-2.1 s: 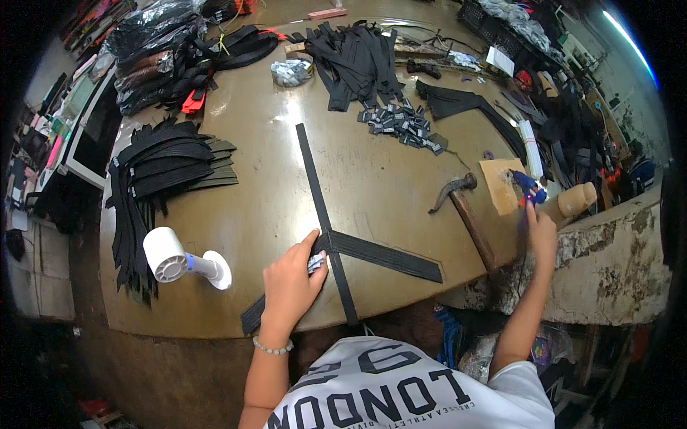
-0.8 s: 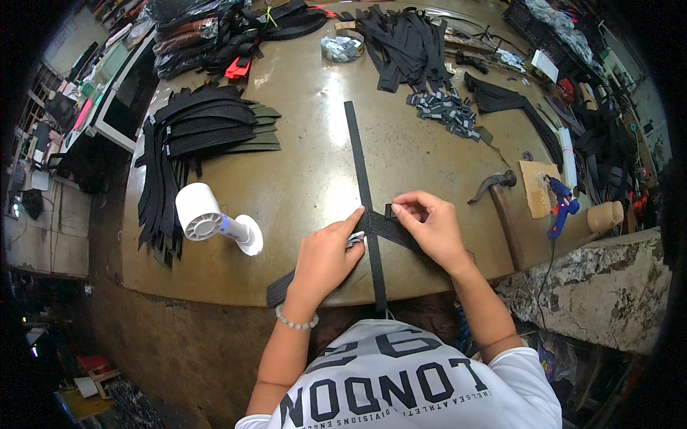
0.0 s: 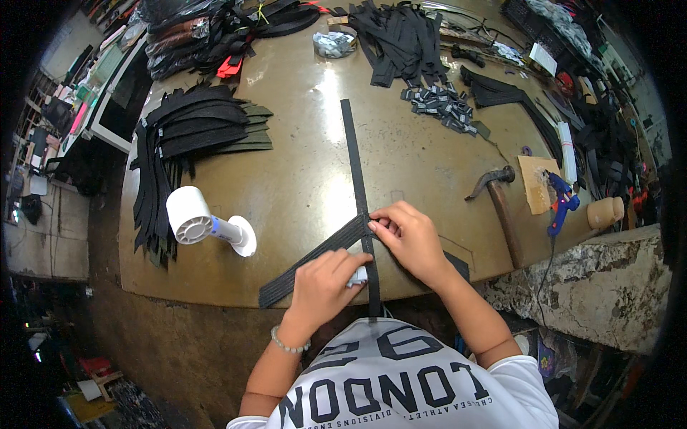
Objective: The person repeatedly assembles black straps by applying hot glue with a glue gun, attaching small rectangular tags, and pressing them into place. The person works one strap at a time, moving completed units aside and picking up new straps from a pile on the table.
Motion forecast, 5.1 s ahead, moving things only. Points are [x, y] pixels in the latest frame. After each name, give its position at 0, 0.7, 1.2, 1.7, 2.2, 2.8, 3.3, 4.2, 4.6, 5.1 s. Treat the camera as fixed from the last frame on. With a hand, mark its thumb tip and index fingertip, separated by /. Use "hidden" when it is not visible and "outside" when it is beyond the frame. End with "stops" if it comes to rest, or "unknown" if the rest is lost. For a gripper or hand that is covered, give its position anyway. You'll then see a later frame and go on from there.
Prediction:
wooden-handled hammer: [501, 207] [501, 207] [501, 207] [501, 207] [500, 198] [394, 242] [502, 176] stops
wide black V-shaped strap: [363, 225] [364, 224] [365, 224] [365, 226] [363, 225] [363, 224] [351, 209] [369, 226] stops
narrow black strap: [362, 212] [362, 208] [363, 207] [361, 202] [359, 200] [358, 198] [364, 183] [370, 231] [375, 238] [377, 240]
bundle of white printed labels: [357, 276] [344, 234] [348, 231] [357, 237] [329, 253] [331, 257] [331, 247] [355, 229] [365, 232] [353, 239]
left hand: [357, 281]/[365, 258] [365, 233]/[351, 226] [368, 234]/[349, 219] [364, 237]/[363, 208] [339, 241]/[335, 230] [345, 252]/[333, 239] [351, 247]/[356, 245] [359, 231]/[352, 216] [357, 239]/[368, 218] [353, 242]/[357, 221]
right hand: [374, 227]/[375, 217] [375, 227]/[374, 213] [362, 200]/[361, 196] [387, 230]/[381, 218] [500, 206]/[510, 206] [396, 265]/[412, 261] [409, 221]/[380, 222] [375, 226]/[363, 208] [386, 280]/[374, 265] [551, 189]/[564, 190]

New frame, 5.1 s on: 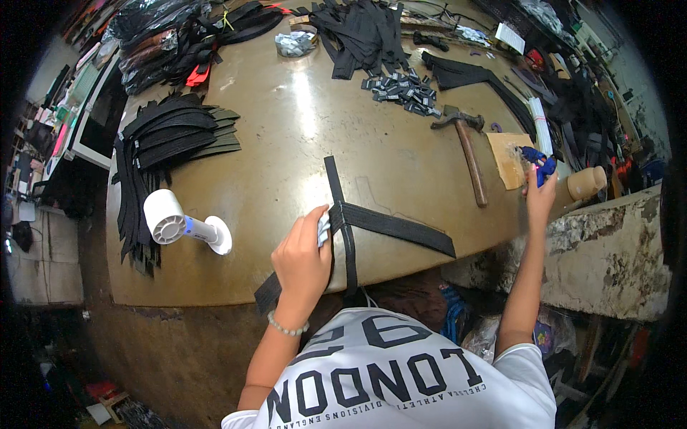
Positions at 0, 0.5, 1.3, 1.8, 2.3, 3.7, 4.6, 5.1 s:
blue hot glue gun: [541, 163] [383, 183] [543, 161] [540, 171] stops
bundle of white printed labels: [323, 228] [332, 238] [295, 227] [318, 248] [292, 236] [256, 228] [317, 257] [314, 249]
single white printed label: hidden hidden hidden hidden hidden [334, 274] [353, 243] [345, 239]
left hand: [324, 231]/[325, 210] [338, 234]/[329, 228] [308, 217]/[308, 215] [280, 209]/[306, 237] [313, 225]/[337, 215] [255, 225]/[286, 241] [345, 253]/[341, 246] [335, 244]/[328, 239]
right hand: [526, 164]/[541, 164] [381, 198]/[396, 173] [538, 158]/[543, 164] [321, 263]/[318, 242] [328, 243]/[327, 235] [360, 281]/[350, 270] [362, 249]/[355, 237] [353, 237]/[352, 236]

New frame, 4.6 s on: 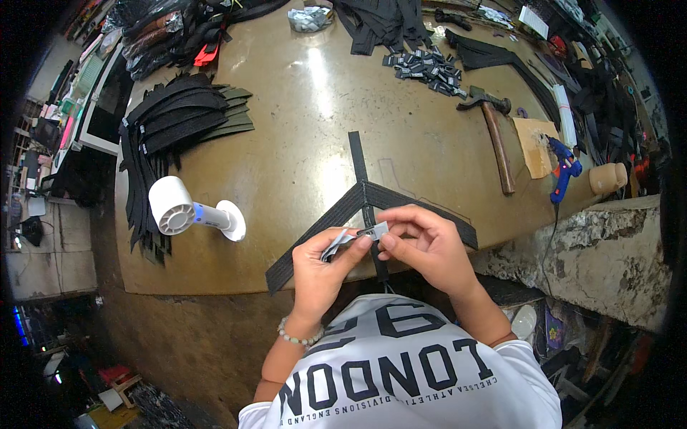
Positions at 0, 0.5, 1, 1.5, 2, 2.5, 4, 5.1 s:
wooden-handled hammer: [496, 137] [496, 137] [496, 137] [496, 137] [496, 137] [496, 137] [495, 150] [471, 144]
wide black V-shaped strap: [364, 193] [364, 193] [365, 196] [366, 194] [368, 194] [373, 194] [376, 131] hidden
narrow black strap: [368, 212] [368, 212] [370, 214] [369, 215] [392, 200] [381, 195] [367, 184] hidden
bundle of white printed labels: [337, 245] [333, 236] [345, 199] [350, 198] [354, 198] [365, 200] [375, 117] [303, 291]
single white printed label: [376, 231] [367, 225] [362, 197] hidden hidden hidden hidden hidden
left hand: [367, 241]/[363, 232] [357, 230]/[348, 224] [355, 201]/[337, 198] [358, 200]/[342, 198] [355, 204]/[348, 191] [365, 210]/[356, 180] [315, 123]/[314, 112] [331, 303]/[329, 278]
right hand: [386, 238]/[379, 224] [376, 223]/[374, 222] [368, 198]/[374, 194] [391, 217]/[406, 208] [373, 180]/[369, 174] [372, 175]/[369, 170] [500, 160]/[498, 170] [404, 35]/[406, 33]

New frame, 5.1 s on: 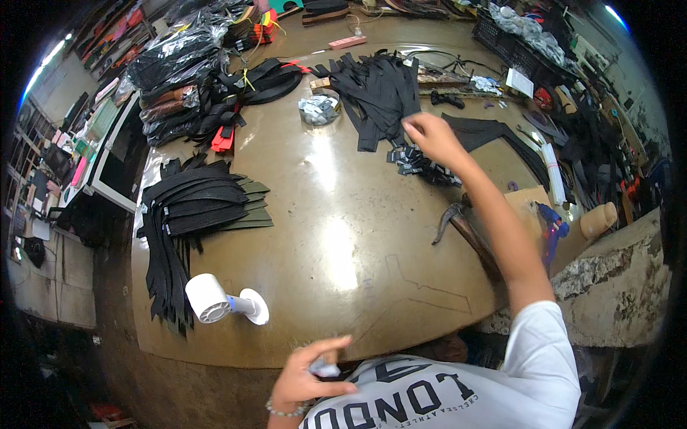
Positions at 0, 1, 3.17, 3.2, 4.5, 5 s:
blue hot glue gun: [554, 225] [554, 225] [408, 271] [406, 270] [555, 230] [555, 230]
bundle of white printed labels: [324, 368] [341, 307] [374, 364] [374, 364] [361, 368] [369, 366]
narrow black strap: hidden [353, 240] [360, 263] [359, 263] [346, 253] [353, 253]
wide black V-shaped strap: hidden hidden hidden hidden [506, 127] [502, 89]
left hand: [349, 377]/[345, 357] [362, 301]/[361, 302] [378, 357]/[379, 337] [378, 357]/[380, 337] [370, 360]/[369, 344] [374, 360]/[375, 340]
right hand: [404, 127]/[406, 123] [371, 316]/[367, 315] [408, 285]/[418, 259] [406, 283]/[416, 258] [507, 122]/[509, 119] [509, 92]/[509, 88]

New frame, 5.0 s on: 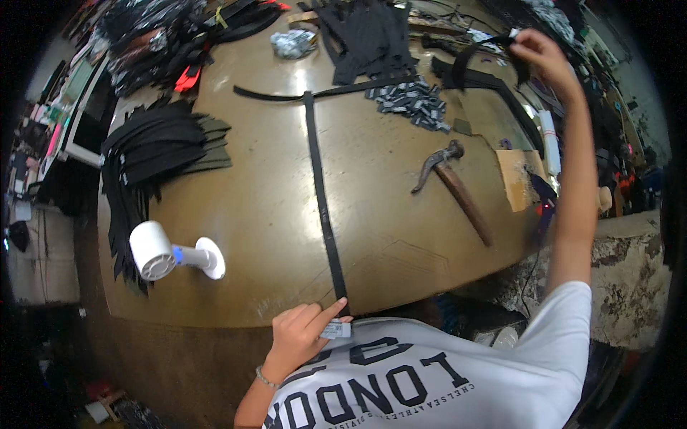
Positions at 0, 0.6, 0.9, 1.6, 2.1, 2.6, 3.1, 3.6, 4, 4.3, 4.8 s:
blue hot glue gun: [545, 195] [545, 195] [545, 195] [545, 195] [545, 195] [552, 180] [370, 192] [387, 247] [549, 187] [549, 194] [549, 194]
bundle of white printed labels: [336, 329] [344, 328] [343, 328] [315, 253] [317, 253] [320, 255] [321, 255] [320, 253] [316, 255] [314, 258] [303, 273]
narrow black strap: [321, 198] [326, 202] [324, 205] [321, 202] [321, 204] [324, 204] [324, 204] [324, 205] [320, 203] [320, 201] [323, 216]
wide black V-shaped strap: [505, 42] [334, 218] [332, 224] [329, 222] [328, 223] [330, 224] [330, 223] [329, 222] [326, 225] [326, 226] [327, 239]
left hand: [342, 322]/[343, 299] [348, 320]/[348, 298] [348, 322]/[347, 299] [311, 255]/[318, 229] [314, 256]/[318, 228] [316, 256]/[316, 229] [318, 250]/[317, 229] [314, 253]/[317, 228] [306, 257]/[313, 230] [302, 261]/[312, 232] [305, 266]/[308, 243]
right hand: [512, 45]/[512, 42] [338, 224]/[339, 209] [337, 229]/[337, 215] [351, 258]/[344, 234] [344, 271]/[335, 252] [547, 175]/[556, 175] [365, 208]/[379, 170] [387, 257]/[398, 219] [550, 189]/[571, 198] [454, 113]/[457, 112] [441, 117]/[443, 111]

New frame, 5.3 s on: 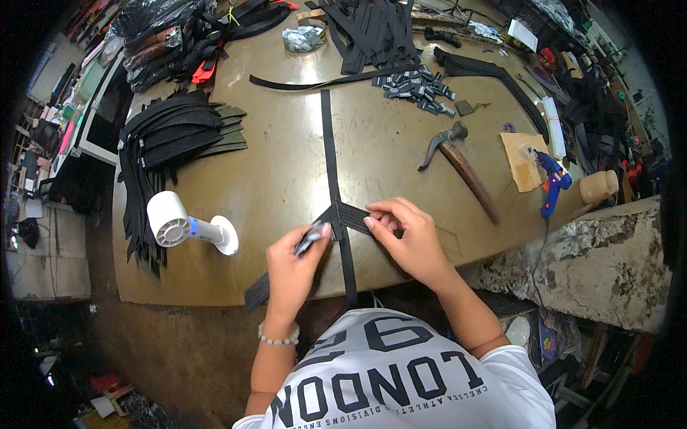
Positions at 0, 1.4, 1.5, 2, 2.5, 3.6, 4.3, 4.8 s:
wooden-handled hammer: [464, 169] [464, 169] [464, 169] [464, 169] [464, 164] [481, 166] stops
bundle of white printed labels: [310, 238] [328, 225] [330, 224] [306, 220] [328, 245] [355, 248] [334, 218] [352, 222]
narrow black strap: [334, 195] [334, 190] [334, 189] [333, 193] [339, 190] [361, 173] [353, 197] [361, 234]
wide black V-shaped strap: [338, 213] [345, 216] [346, 216] [337, 214] [346, 212] [351, 205] [355, 210] [359, 216]
small black rectangular tag: [368, 217] hidden hidden [332, 215] [339, 213] hidden hidden hidden
left hand: [329, 231]/[324, 233] [336, 225]/[327, 211] [337, 224]/[329, 209] [316, 217]/[314, 193] [325, 252]/[323, 224] [364, 254]/[359, 250] [341, 216]/[334, 211] [343, 231]/[353, 201]
right hand: [370, 224]/[370, 211] [343, 202]/[342, 198] [342, 201]/[341, 196] [364, 234]/[344, 212] [465, 169]/[479, 169] [353, 210]/[350, 221] [362, 216]/[348, 199] [371, 280]/[355, 268]

